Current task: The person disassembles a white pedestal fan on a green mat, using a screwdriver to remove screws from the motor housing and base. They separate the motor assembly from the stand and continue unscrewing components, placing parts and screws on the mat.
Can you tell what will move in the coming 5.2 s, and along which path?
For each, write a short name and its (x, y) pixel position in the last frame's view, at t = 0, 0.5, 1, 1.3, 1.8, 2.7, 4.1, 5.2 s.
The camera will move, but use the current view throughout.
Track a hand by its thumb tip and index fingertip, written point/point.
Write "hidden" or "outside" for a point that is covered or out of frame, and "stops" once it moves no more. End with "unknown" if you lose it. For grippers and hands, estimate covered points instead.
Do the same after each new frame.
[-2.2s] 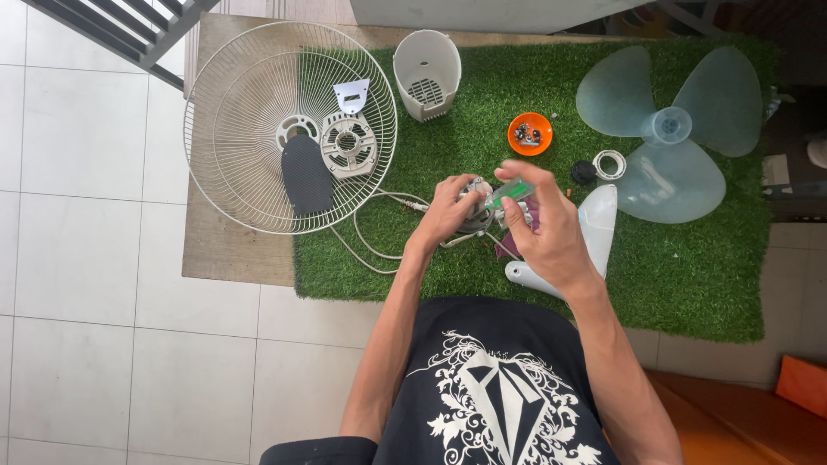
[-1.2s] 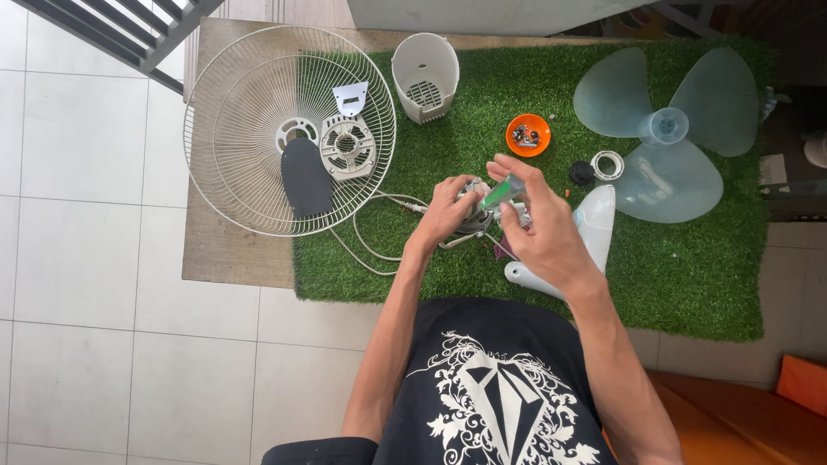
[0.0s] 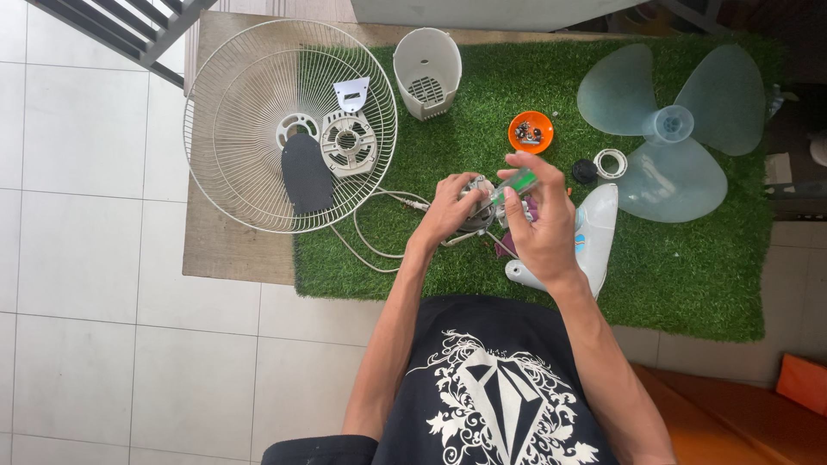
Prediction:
green-handled screwdriver: (509, 189) (510, 225) (548, 246) (540, 234) (538, 199) (534, 192) (516, 178) (510, 174)
right hand: (505, 193)/(519, 158) (487, 222)/(495, 216) (476, 225)/(486, 227) (475, 224)/(485, 225) (558, 183)/(576, 174) (553, 173)/(563, 167) (509, 182)/(520, 146) (498, 175)/(508, 144)

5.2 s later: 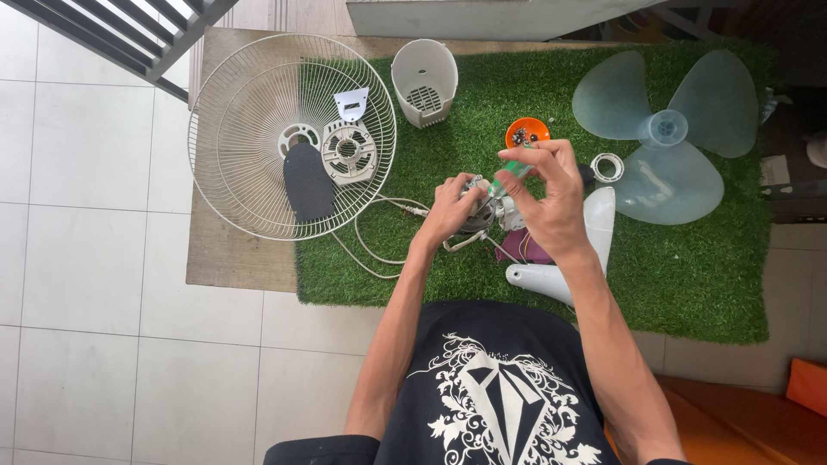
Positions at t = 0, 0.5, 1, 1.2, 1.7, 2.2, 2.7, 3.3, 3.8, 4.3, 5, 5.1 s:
green-handled screwdriver: (507, 176) (509, 174) (548, 199) (557, 260) (550, 245) (548, 241) (534, 206) (545, 208) (499, 201) (500, 210) (527, 260) (525, 253)
round metal fan motor: (477, 213) (478, 213) (476, 213) (474, 214) (475, 214) (475, 214) (473, 209) (474, 204) (469, 210) (463, 220) (445, 224) (440, 223)
small white oscillation gearbox: (478, 189) (479, 188) (479, 187) (480, 187) (482, 188) (481, 188) (477, 183) (473, 179) (475, 188) (470, 202) (503, 206) (495, 199)
left hand: (481, 193)/(478, 183) (481, 192)/(478, 183) (478, 191)/(482, 187) (479, 191)/(482, 187) (486, 188)/(476, 178) (481, 189)/(477, 184) (477, 185)/(471, 177) (472, 180)/(468, 175) (455, 174)/(469, 177) (443, 200)/(453, 186) (449, 212)/(435, 210) (441, 211)/(429, 206)
right hand: (495, 177)/(504, 147) (514, 169)/(516, 140) (541, 181)/(541, 164) (482, 228)/(487, 216) (479, 224)/(489, 227) (482, 222)/(488, 216) (513, 193)/(519, 189) (536, 153)/(537, 156) (465, 205)/(486, 170) (469, 210)/(482, 177) (522, 191)/(497, 205) (517, 188)/(494, 196)

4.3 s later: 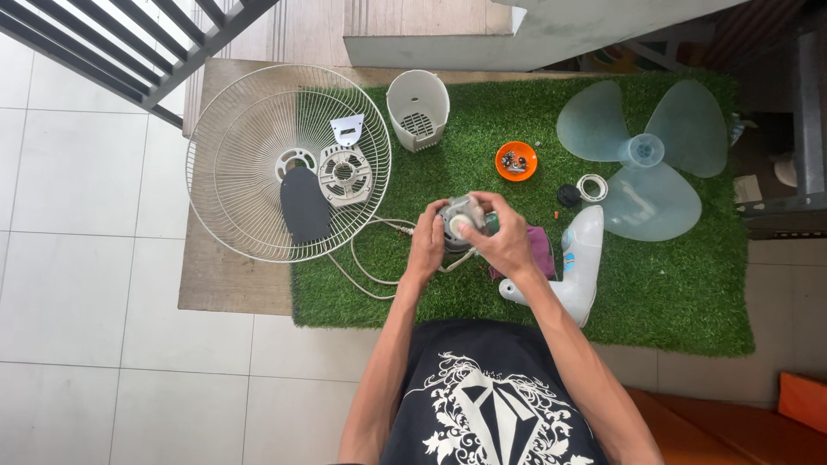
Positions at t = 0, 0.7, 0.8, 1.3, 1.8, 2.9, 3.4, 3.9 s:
green-handled screwdriver: (491, 226) (517, 273) (515, 266) (457, 228) (386, 204) (449, 210) (510, 270) (498, 241)
round metal fan motor: (456, 235) (439, 239) (435, 238) (420, 248) (406, 250) (412, 236) stops
small white oscillation gearbox: (463, 218) (494, 222) (487, 215) (409, 192) (349, 159) (353, 147) stops
white plastic fan stand: (575, 274) (582, 262) (581, 259) (571, 260) (571, 260) (571, 260) (553, 252) (530, 252)
left hand: (437, 216)/(446, 203) (443, 228)/(430, 226) (435, 227)/(423, 222) (417, 240)/(415, 227) (401, 239)/(407, 229) (421, 257)/(397, 218) (430, 232)/(410, 210) (430, 235)/(403, 208)
right hand: (462, 226)/(474, 195) (512, 208)/(488, 221) (506, 205)/(485, 213) (426, 180)/(418, 195) (355, 152)/(359, 162) (430, 152)/(427, 146) (477, 248)/(492, 229) (467, 239)/(482, 240)

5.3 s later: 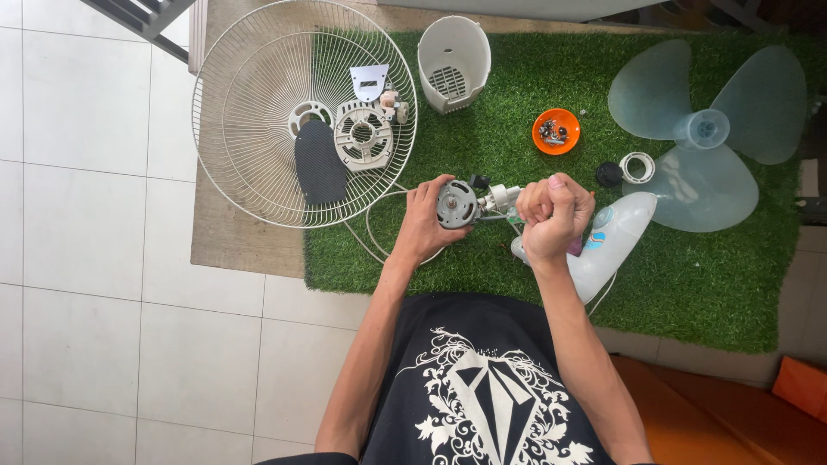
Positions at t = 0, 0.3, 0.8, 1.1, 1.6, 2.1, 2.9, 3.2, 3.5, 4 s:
green-handled screwdriver: (509, 217) (509, 217) (510, 217) (510, 216) (504, 205) (511, 210) (507, 190) (522, 195) (537, 190) (523, 180)
round metal fan motor: (456, 204) (457, 203) (458, 204) (457, 203) (467, 201) (471, 205) (463, 196) (473, 198) (473, 202) (466, 194)
left hand: (467, 232)/(450, 178) (468, 232)/(451, 178) (469, 232)/(452, 177) (469, 232)/(452, 176) (475, 229)/(461, 175) (475, 232)/(467, 177) (469, 224)/(457, 169) (477, 226)/(467, 171) (475, 232)/(470, 176) (473, 222)/(462, 169)
right hand: (557, 181)/(550, 214) (556, 180)/(549, 212) (558, 180)/(551, 212) (554, 180)/(547, 211) (505, 203)/(508, 193) (559, 181)/(534, 209) (511, 191)/(519, 177) (540, 189)/(534, 178) (521, 172)/(523, 191) (514, 180)/(530, 171)

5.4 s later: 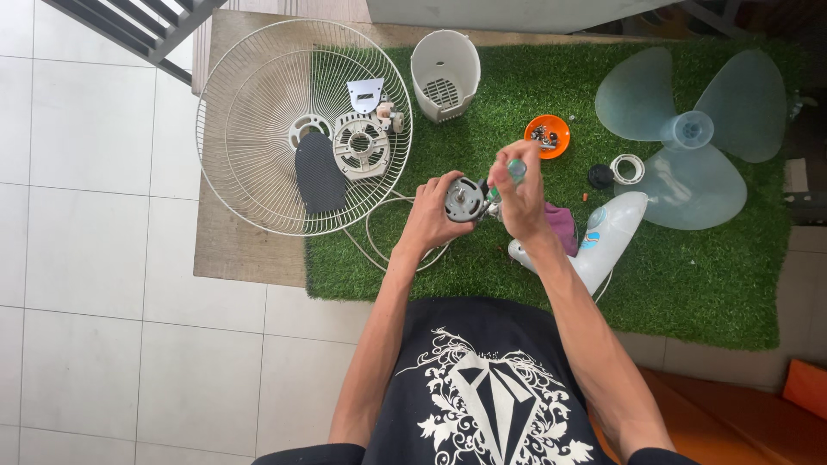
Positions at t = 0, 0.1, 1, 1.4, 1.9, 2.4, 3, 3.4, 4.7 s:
green-handled screwdriver: (505, 181) (507, 175) (529, 186) (518, 179) (515, 188) (501, 185) (479, 172) (464, 176) (474, 175)
round metal fan motor: (464, 200) (460, 197) (472, 202) (466, 200) (467, 201) (439, 198) (446, 200) stops
left hand: (469, 227)/(459, 173) (469, 223)/(456, 171) (475, 229)/(471, 177) (471, 227)/(464, 173) (471, 229)/(464, 175) (451, 217)/(428, 169) (458, 223)/(439, 173) stops
right hand: (500, 168)/(507, 162) (498, 172)/(514, 164) (519, 182)/(516, 200) (509, 179)/(516, 171) (493, 169)/(501, 199) (487, 176)/(512, 165) (475, 167)/(480, 142) (471, 175)/(462, 145) (460, 182)/(466, 148)

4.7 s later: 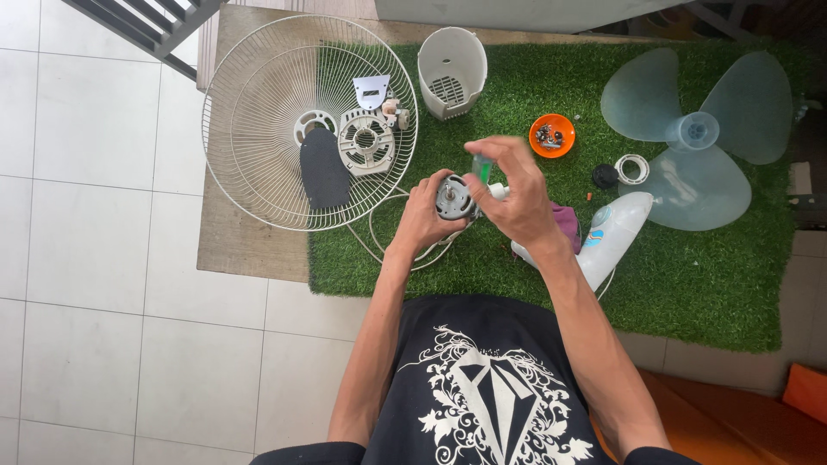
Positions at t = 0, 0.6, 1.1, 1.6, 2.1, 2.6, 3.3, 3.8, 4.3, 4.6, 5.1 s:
green-handled screwdriver: (479, 174) (481, 179) (480, 170) (483, 173) (486, 183) (497, 182) (497, 195) (495, 196) (494, 188) (497, 183) (496, 195)
right hand: (465, 181)/(471, 147) (463, 185)/(475, 148) (466, 174)/(466, 147) (478, 173)/(477, 143) (464, 190)/(476, 158) (480, 175)/(488, 158) (490, 199)/(492, 159) (489, 194)/(489, 167) (474, 196)/(482, 168) (485, 182)/(491, 152) (482, 196)/(487, 167)

